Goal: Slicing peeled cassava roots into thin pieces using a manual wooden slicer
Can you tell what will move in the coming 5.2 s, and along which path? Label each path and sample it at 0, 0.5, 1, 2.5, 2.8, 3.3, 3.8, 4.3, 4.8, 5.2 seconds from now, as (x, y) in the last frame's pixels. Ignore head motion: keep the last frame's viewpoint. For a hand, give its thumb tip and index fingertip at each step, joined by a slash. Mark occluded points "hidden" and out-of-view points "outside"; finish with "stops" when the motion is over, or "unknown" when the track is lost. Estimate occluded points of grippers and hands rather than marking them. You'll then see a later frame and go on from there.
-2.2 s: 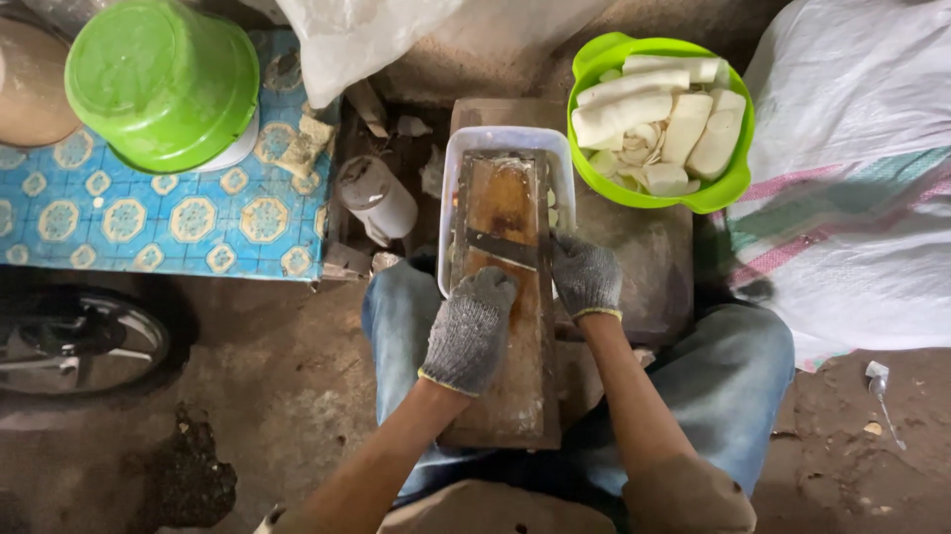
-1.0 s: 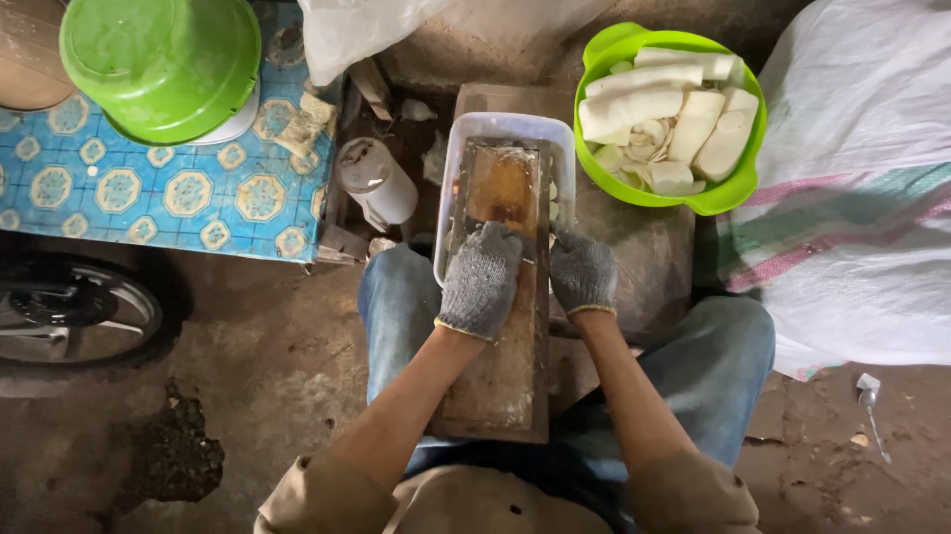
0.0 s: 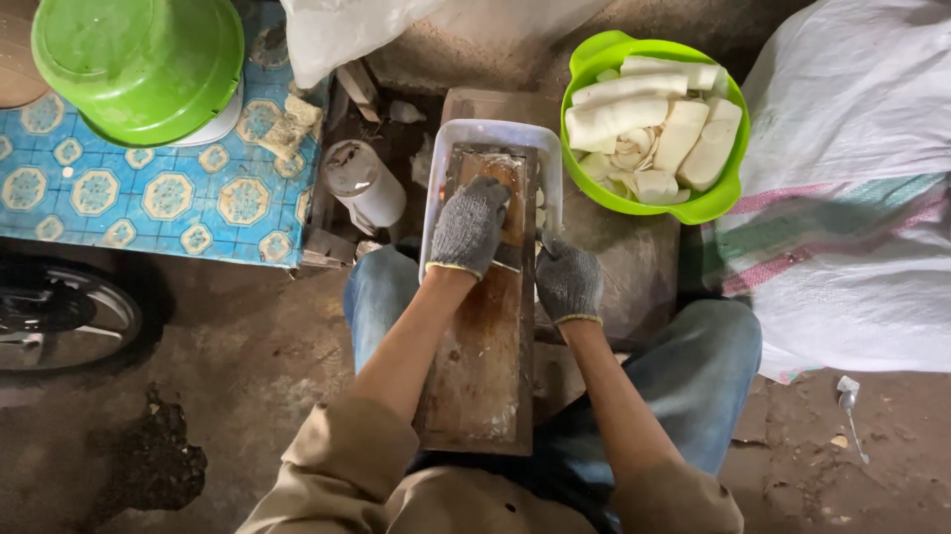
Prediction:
left hand: (503, 208)/(510, 198) (503, 186)/(508, 180) (509, 174)/(506, 176) (504, 271)/(500, 270) (501, 289)/(493, 286) (487, 306)/(491, 300) (492, 286)/(497, 266) (494, 278)/(503, 263) (515, 265)/(504, 263) (508, 194)/(502, 200)

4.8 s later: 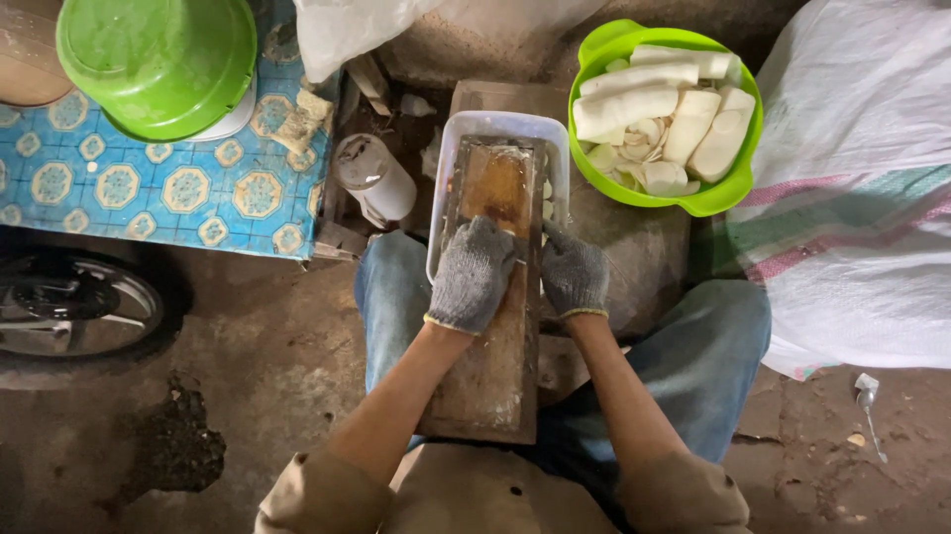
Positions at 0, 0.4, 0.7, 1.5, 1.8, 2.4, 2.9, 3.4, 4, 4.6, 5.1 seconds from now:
left hand: (518, 258)/(507, 255) (511, 187)/(506, 193) (508, 180)/(500, 174) (519, 161)/(509, 164) (520, 174)/(514, 176) (519, 213)/(515, 216) (514, 251)/(508, 249) (507, 286)/(502, 281) (491, 319)/(501, 302) (496, 278)/(501, 271) (497, 272)/(503, 263)
right hand: (552, 244)/(543, 225) (549, 240)/(547, 243) (547, 239)/(549, 250) (545, 237)/(552, 250) (547, 240)/(553, 252) (545, 239)/(545, 232) (546, 240)/(541, 226) (547, 240)/(541, 229) (549, 237)/(545, 232) (550, 240)/(541, 227) (548, 238)/(542, 224)

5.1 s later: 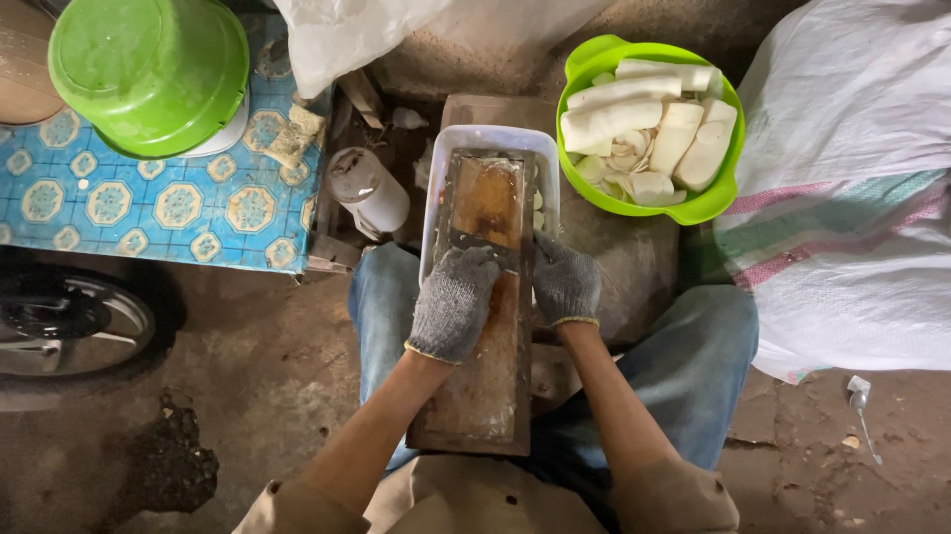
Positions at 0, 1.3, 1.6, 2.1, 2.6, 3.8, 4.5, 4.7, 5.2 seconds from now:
left hand: (487, 281)/(493, 272) (498, 185)/(500, 189) (500, 165)/(499, 169) (508, 172)/(501, 174) (510, 179)/(501, 183) (503, 282)/(493, 279) (500, 310)/(495, 310) (482, 315)/(489, 311) (484, 298)/(491, 280)
right hand: (538, 247)/(532, 233) (539, 251)/(534, 238) (540, 250)/(537, 251) (540, 248)/(541, 255) (539, 247)/(537, 250) (538, 248)/(531, 236) stops

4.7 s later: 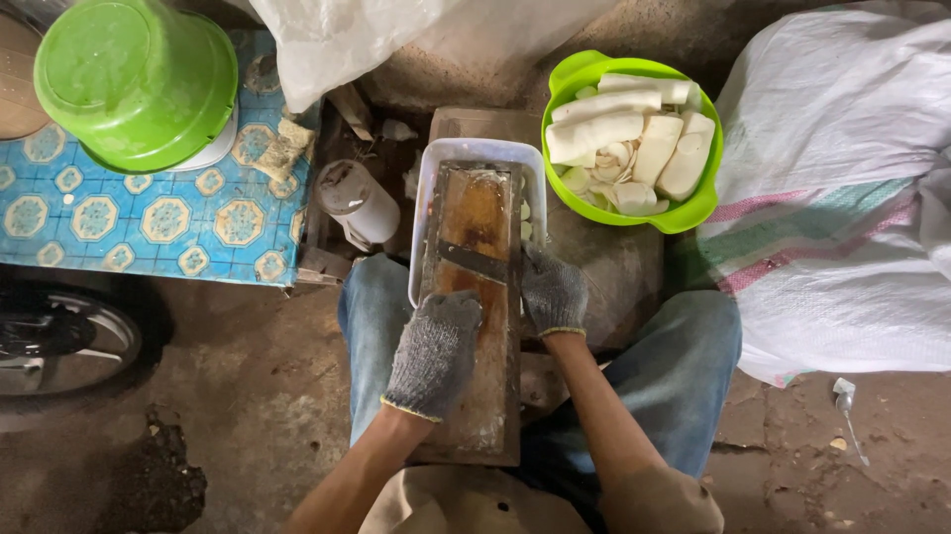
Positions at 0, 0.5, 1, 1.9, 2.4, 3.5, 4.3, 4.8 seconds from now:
left hand: (469, 325)/(476, 322) (472, 308)/(478, 291) (475, 293)/(484, 280) (483, 214)/(480, 224) (489, 176)/(488, 180) (489, 185)/(485, 186) (483, 241)/(480, 241) (485, 266)/(484, 258)
right hand: (529, 260)/(524, 249) (527, 262)/(522, 246) (530, 260)/(521, 246) (517, 255)/(519, 252) (525, 251)/(530, 268) (531, 264)/(526, 256) (518, 253)/(524, 249) (523, 258)/(523, 247)

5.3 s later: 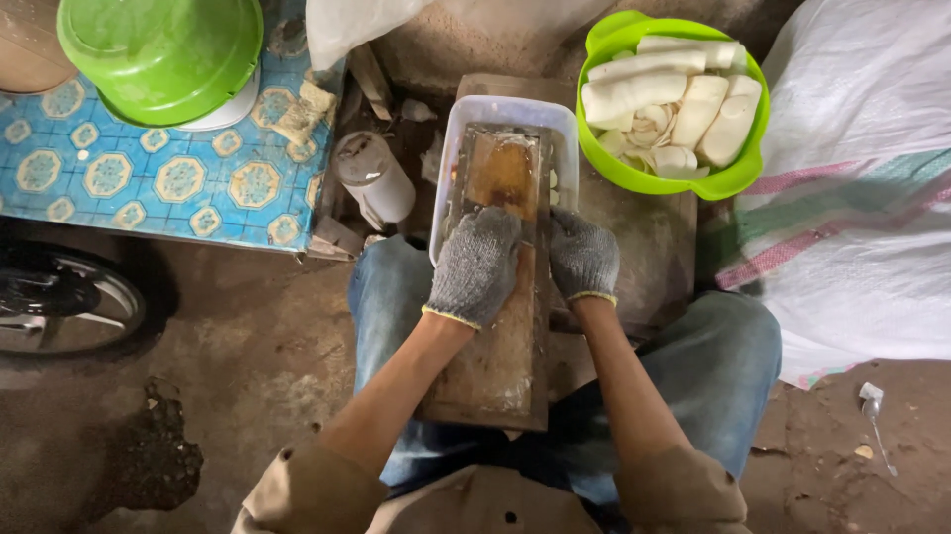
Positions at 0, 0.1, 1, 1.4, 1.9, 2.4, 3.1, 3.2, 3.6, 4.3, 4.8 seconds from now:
left hand: (524, 243)/(521, 234) (514, 252)/(515, 240) (513, 272)/(505, 274) (515, 253)/(512, 251) (522, 252)/(516, 247) (517, 248)/(517, 240) (515, 237)/(514, 229) (513, 238)/(516, 230) (517, 238)/(516, 228) (525, 169)/(519, 169) (519, 156)/(514, 164)

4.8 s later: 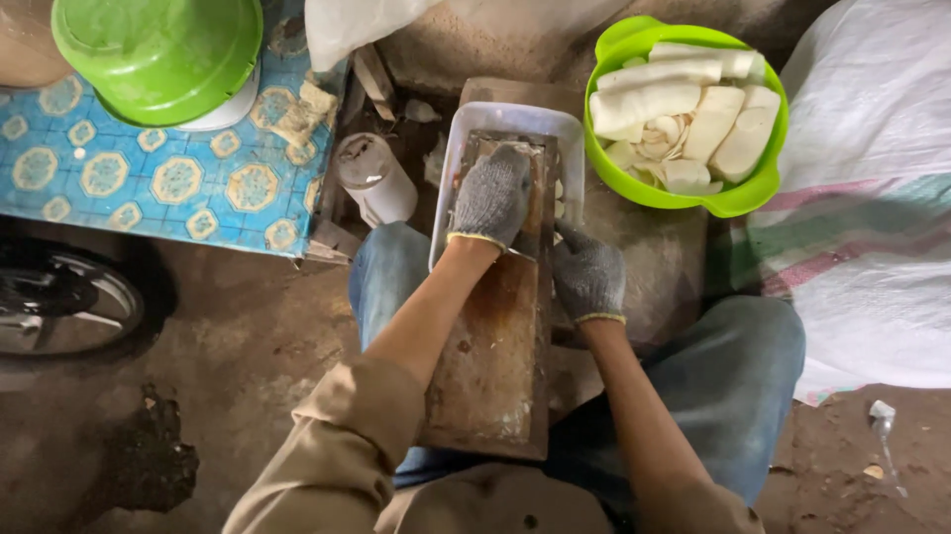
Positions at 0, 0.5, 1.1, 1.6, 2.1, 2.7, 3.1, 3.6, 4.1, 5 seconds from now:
small peeled cassava piece: hidden hidden hidden hidden hidden (518, 220) (515, 242) (510, 273) hidden hidden
left hand: (526, 170)/(521, 177) (534, 173)/(531, 173) (538, 169)/(529, 173) (537, 175)/(534, 177) (530, 185)/(528, 181) (520, 226)/(519, 216) (520, 248)/(513, 233) (522, 279)/(515, 264) (501, 296)/(503, 288) (508, 272)/(509, 268)
right hand: (561, 245)/(556, 225) (522, 249)/(552, 218) (550, 232)/(552, 234) (557, 242)/(557, 235) (558, 236)/(558, 227) stops

